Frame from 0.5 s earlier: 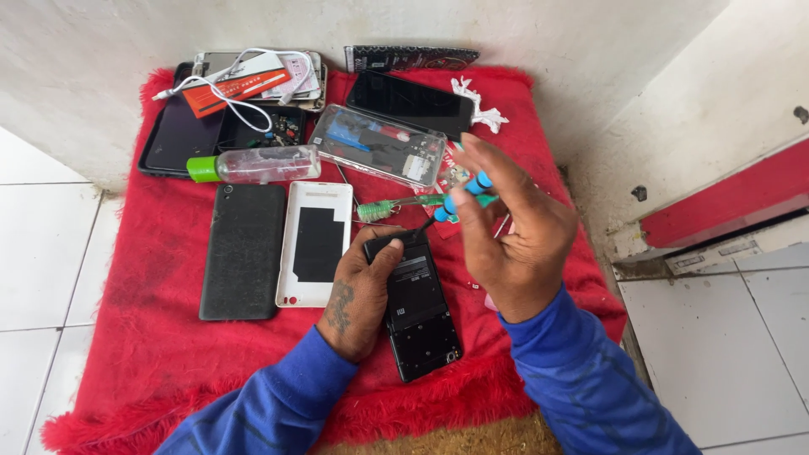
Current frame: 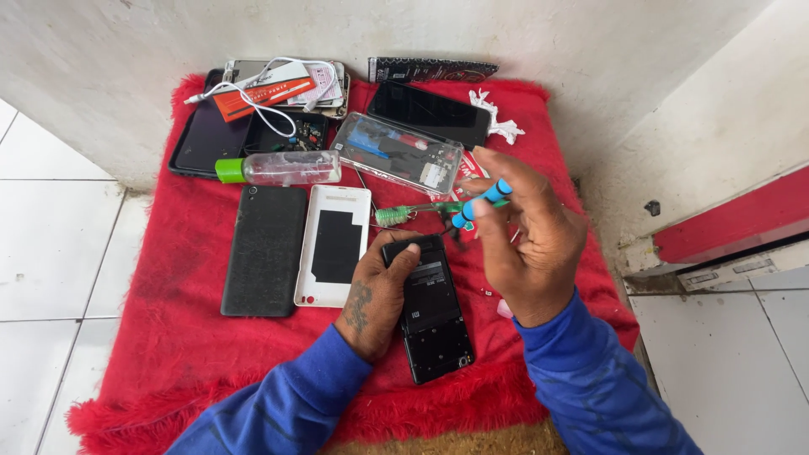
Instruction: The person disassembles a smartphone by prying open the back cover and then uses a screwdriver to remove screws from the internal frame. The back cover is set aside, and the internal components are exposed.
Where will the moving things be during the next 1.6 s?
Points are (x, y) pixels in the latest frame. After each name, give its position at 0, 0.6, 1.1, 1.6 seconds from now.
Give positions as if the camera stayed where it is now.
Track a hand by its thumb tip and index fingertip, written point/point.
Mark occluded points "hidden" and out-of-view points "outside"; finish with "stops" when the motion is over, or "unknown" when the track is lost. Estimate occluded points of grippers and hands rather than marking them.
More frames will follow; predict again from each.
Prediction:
right hand: (482, 196)/(487, 158) (484, 195)/(490, 158) (489, 200)/(511, 140) (480, 192)/(495, 150)

